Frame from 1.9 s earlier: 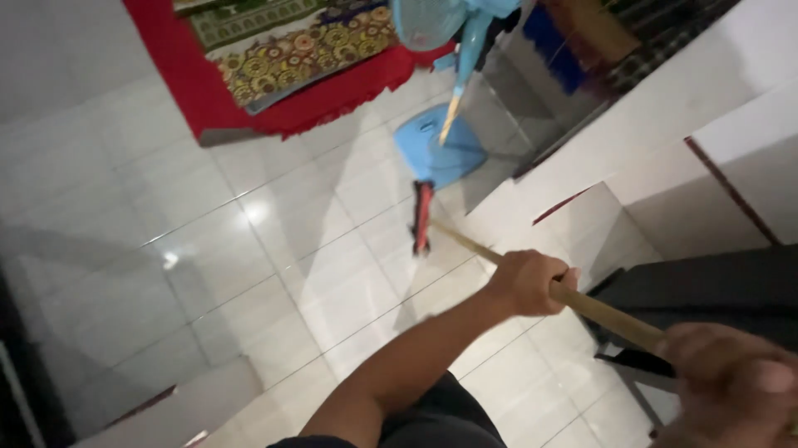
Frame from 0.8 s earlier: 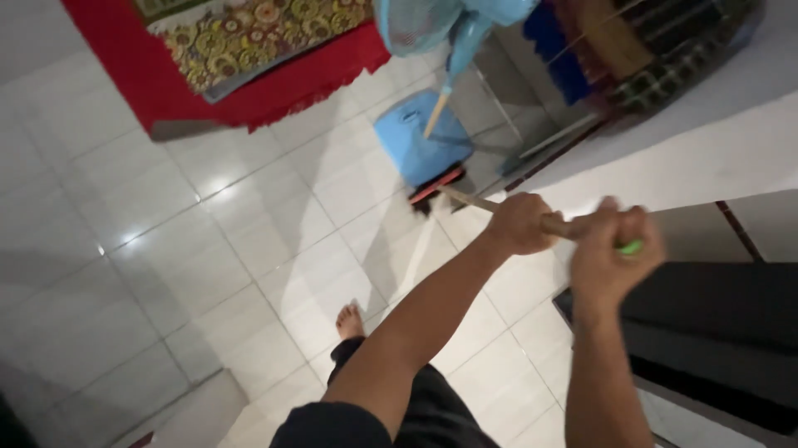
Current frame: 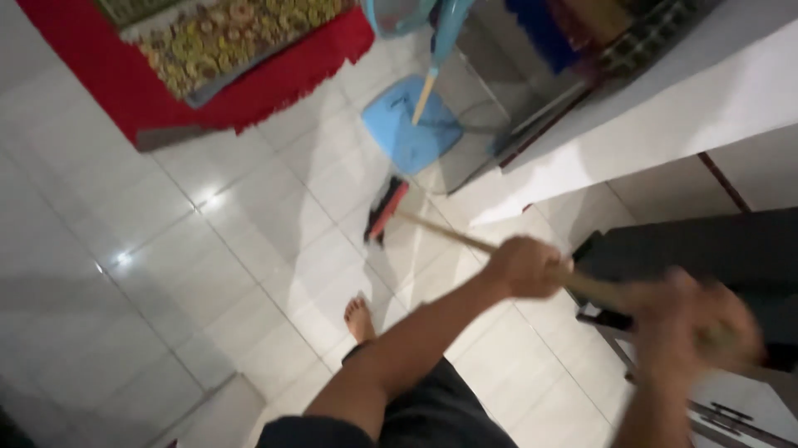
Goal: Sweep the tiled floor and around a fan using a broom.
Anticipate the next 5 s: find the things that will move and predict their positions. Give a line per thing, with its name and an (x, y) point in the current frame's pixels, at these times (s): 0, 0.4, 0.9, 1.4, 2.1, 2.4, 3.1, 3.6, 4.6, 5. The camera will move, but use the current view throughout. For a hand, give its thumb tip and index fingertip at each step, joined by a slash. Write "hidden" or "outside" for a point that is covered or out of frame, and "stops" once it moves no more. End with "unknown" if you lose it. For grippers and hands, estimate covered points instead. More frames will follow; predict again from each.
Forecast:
wooden broom with red head and green cap: (474, 243) (539, 310) (488, 298) (358, 180) (391, 84) (375, 100) (348, 147) (348, 163) (388, 72) outside
beige fan power cord with plug: (439, 192) (439, 192) (439, 192) (439, 192) (439, 192) (439, 192) (439, 192) (393, 179) (418, 37) outside
left hand: (565, 267)/(548, 273) (616, 363)/(584, 370) (489, 271)/(469, 283) (382, 143)/(373, 173) (394, 84)/(392, 89) (373, 106)/(372, 108) (350, 150)/(345, 150) (348, 160)/(342, 158) (390, 68)/(386, 75) outside
right hand: (658, 254)/(668, 283) (693, 401)/(704, 430) (553, 301)/(578, 351) (400, 198)/(416, 135) (407, 91)/(415, 60) (391, 115)/(391, 89) (361, 172)/(363, 163) (366, 190)/(371, 185) (392, 115)/(389, 114) outside

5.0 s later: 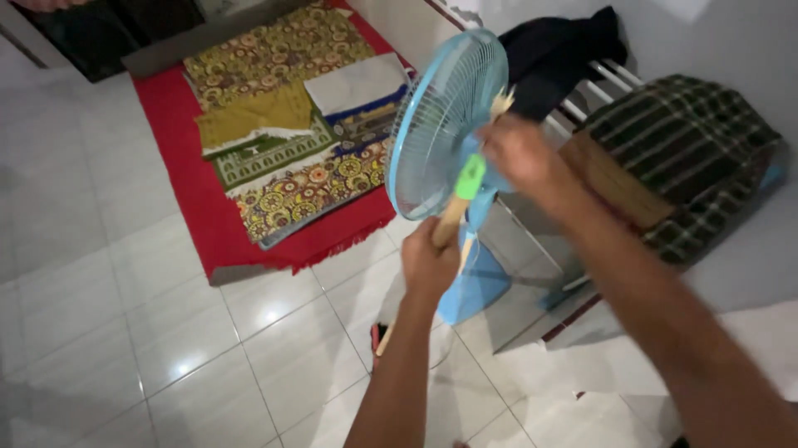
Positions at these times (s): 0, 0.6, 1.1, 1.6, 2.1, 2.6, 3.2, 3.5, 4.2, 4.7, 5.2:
wooden broom with red head and green cap: (445, 229) (464, 204) (475, 195) (475, 179) (448, 167) (455, 174) (478, 188) (462, 186) (453, 191) stops
beige fan power cord with plug: (499, 109) (527, 112) (488, 214) (496, 191) (491, 176) (500, 152) (520, 160) (518, 161) (533, 72) (444, 162) (433, 174)
left hand: (454, 224)/(448, 223) (480, 194)/(479, 199) (484, 188)/(482, 185) (484, 178)/(483, 175) (467, 169)/(470, 173) (473, 178)/(479, 167) (495, 199)/(507, 187) (488, 184)/(484, 204) (474, 186)/(470, 208) (471, 186)/(468, 203) (466, 182)/(464, 198)
right hand: (487, 152)/(480, 138) (559, 142)/(569, 150) (476, 238)/(480, 239) (484, 213)/(487, 217) (482, 184)/(481, 193) (520, 153)/(507, 167) (512, 157)/(505, 166) (499, 143)/(506, 142) outside (513, 220)/(510, 211) (474, 234)/(463, 217)

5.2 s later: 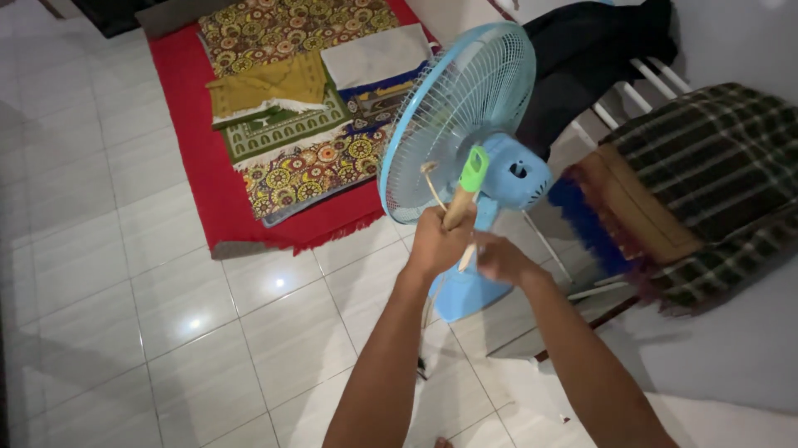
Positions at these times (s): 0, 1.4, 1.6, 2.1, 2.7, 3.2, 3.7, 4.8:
wooden broom with red head and green cap: (454, 217) (456, 209) (454, 216) (453, 217) (450, 281) (530, 423) (545, 361) (528, 267)
beige fan power cord with plug: (436, 197) (512, 135) (503, 151) (501, 177) stops
left hand: (473, 210)/(470, 226) (460, 209)/(459, 195) (458, 214)/(453, 191) (455, 220)/(456, 201) (497, 283)/(474, 298) outside (604, 429)/(572, 434) (567, 311)/(555, 318)
right hand: (481, 252)/(470, 232) (542, 96)/(530, 115) (517, 121)/(532, 142) (517, 172)/(561, 143) (420, 317)/(422, 314) (485, 395)/(503, 369) (569, 374)/(546, 318) (519, 277)/(518, 279)

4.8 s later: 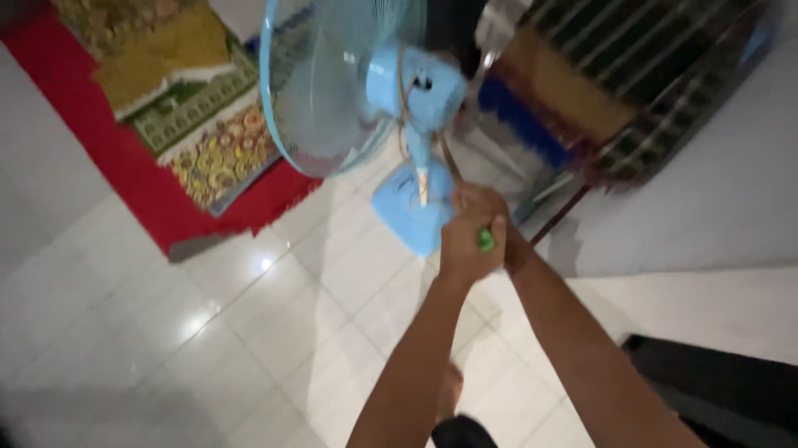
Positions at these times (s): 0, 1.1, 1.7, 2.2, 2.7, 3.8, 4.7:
wooden broom with red head and green cap: (459, 184) (513, 251) (485, 254) (487, 284) (485, 288) (364, 422) (399, 419)
left hand: (500, 220)/(491, 230) (538, 307)/(522, 311) (529, 306)/(514, 313) (522, 327)/(506, 324) (543, 351)/(501, 349) (381, 379)/(374, 359) (496, 400)/(497, 388)
right hand: (456, 196)/(457, 198) (532, 244)/(513, 236) (521, 241)/(502, 234) (473, 262)/(483, 239) (462, 270)/(477, 234) (349, 360)/(347, 313) (489, 366)/(476, 382)

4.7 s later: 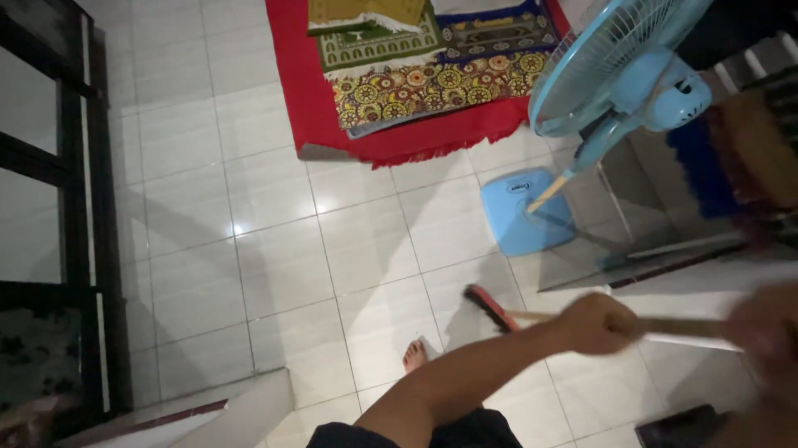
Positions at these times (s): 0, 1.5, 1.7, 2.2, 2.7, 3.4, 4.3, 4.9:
wooden broom with red head and green cap: (555, 319) (531, 310) (542, 297) (517, 250) (552, 178) (515, 107) (461, 72) (493, 99)
left hand: (641, 342)/(636, 339) (538, 302)/(532, 303) (549, 296)/(548, 292) (526, 254)/(519, 251) (540, 197)/(537, 199) (494, 128)/(491, 120) (485, 94)/(478, 86) (508, 111)/(494, 110)
right hand: (729, 270)/(686, 292) (607, 326)/(599, 366) (606, 317)/(597, 360) (619, 250)/(610, 288) (633, 149)/(631, 178) (462, 120)/(465, 121) (443, 37)/(450, 58) (535, 57)/(531, 85)

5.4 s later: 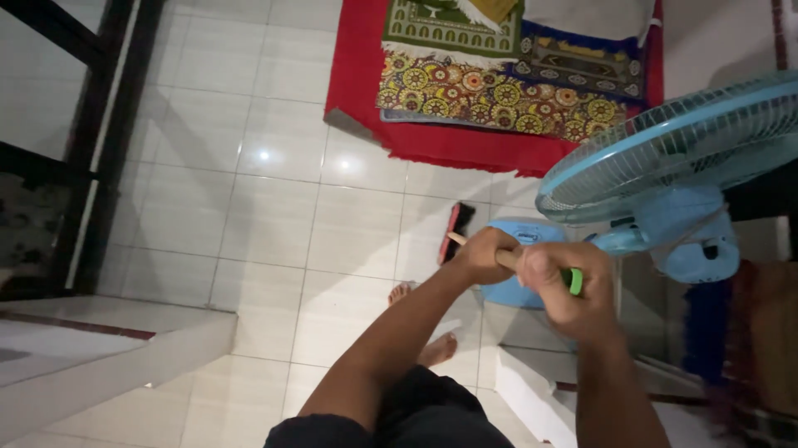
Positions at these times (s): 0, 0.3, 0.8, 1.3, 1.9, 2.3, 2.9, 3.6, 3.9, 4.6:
wooden broom with red head and green cap: (503, 258) (448, 239) (513, 248) (601, 205) (570, 232) (596, 232) (620, 240) (657, 243) (692, 250) outside
beige fan power cord with plug: (692, 234) (692, 234) (692, 234) (692, 234) (723, 211) (755, 220) outside outside outside outside
left hand: (519, 263)/(511, 259) (464, 230)/(454, 236) (510, 254)/(506, 252) (627, 212)/(624, 209) (666, 239)/(659, 235) (721, 235)/(709, 232) (720, 252)/(727, 244) (708, 250)/(722, 247) (710, 256)/(728, 255) outside
right hand: (529, 254)/(532, 281) (478, 237)/(472, 261) (566, 225)/(550, 253) outside/(755, 189) (712, 212)/(735, 207) (716, 212)/(722, 218) outside outside outside outside

